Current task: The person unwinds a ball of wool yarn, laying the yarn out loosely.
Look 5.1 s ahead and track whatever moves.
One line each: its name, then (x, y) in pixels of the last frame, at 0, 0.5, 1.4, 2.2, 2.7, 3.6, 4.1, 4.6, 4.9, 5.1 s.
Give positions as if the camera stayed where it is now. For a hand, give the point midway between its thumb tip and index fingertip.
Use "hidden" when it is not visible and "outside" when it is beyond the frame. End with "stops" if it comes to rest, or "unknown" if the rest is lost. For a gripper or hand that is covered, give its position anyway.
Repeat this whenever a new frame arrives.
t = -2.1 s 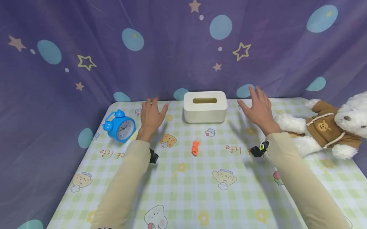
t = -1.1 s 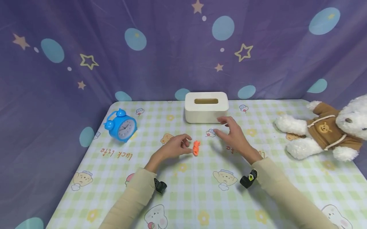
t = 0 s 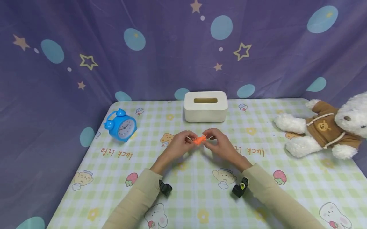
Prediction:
small orange yarn bundle: (200, 140) (200, 139) (196, 137) (194, 135) (188, 134) (183, 134) (180, 134) stops
left hand: (192, 142) (194, 139) (191, 136) (185, 135) (180, 134) (174, 133) (172, 134) (169, 133) stops
right hand: (199, 138) (200, 137) (198, 136) (212, 126) (222, 123) (243, 118) (257, 115) (273, 112) (279, 112) (276, 115)

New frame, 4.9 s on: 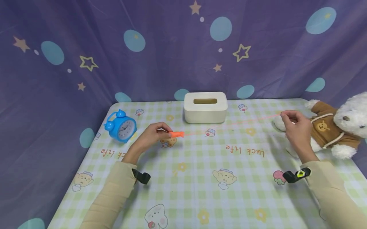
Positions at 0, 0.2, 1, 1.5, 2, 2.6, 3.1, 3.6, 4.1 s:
small orange yarn bundle: (177, 134) (177, 134) (182, 135) stops
left hand: (168, 134) (169, 133) (173, 133) stops
right hand: (278, 113) (275, 115) (258, 132) (240, 125) (204, 130) (190, 137) (197, 135) (212, 127) (227, 123)

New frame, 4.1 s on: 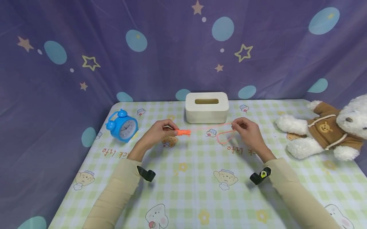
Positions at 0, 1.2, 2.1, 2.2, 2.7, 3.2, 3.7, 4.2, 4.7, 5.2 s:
right hand: (228, 123) (273, 116) (277, 117) (273, 120) (262, 125) (240, 122) (204, 134) (192, 142) (207, 135) (222, 124)

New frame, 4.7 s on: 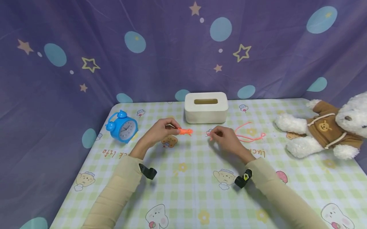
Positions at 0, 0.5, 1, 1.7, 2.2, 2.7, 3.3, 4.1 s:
small orange yarn bundle: (185, 132) (185, 132) (184, 132) (183, 130) (183, 125) (184, 130) (178, 124) (178, 126)
right hand: (206, 135) (221, 124) (233, 119) (244, 116) (246, 119) (245, 117) (246, 118) (249, 118)

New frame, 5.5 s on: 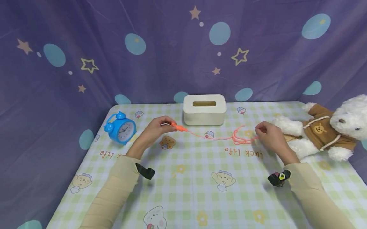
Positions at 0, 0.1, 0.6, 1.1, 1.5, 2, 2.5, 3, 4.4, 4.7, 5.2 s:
right hand: (251, 128) (248, 126) (211, 128) (194, 135) (204, 133) (219, 130) (237, 127) (256, 125) (248, 130) (236, 126) (208, 128)

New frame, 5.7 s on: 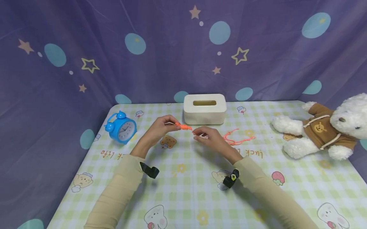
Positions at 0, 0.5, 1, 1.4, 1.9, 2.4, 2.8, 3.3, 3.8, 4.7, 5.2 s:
right hand: (190, 135) (195, 136) (214, 127) (226, 124) (244, 121) (260, 121) (268, 124) (262, 131) (251, 129) (189, 132) (194, 134)

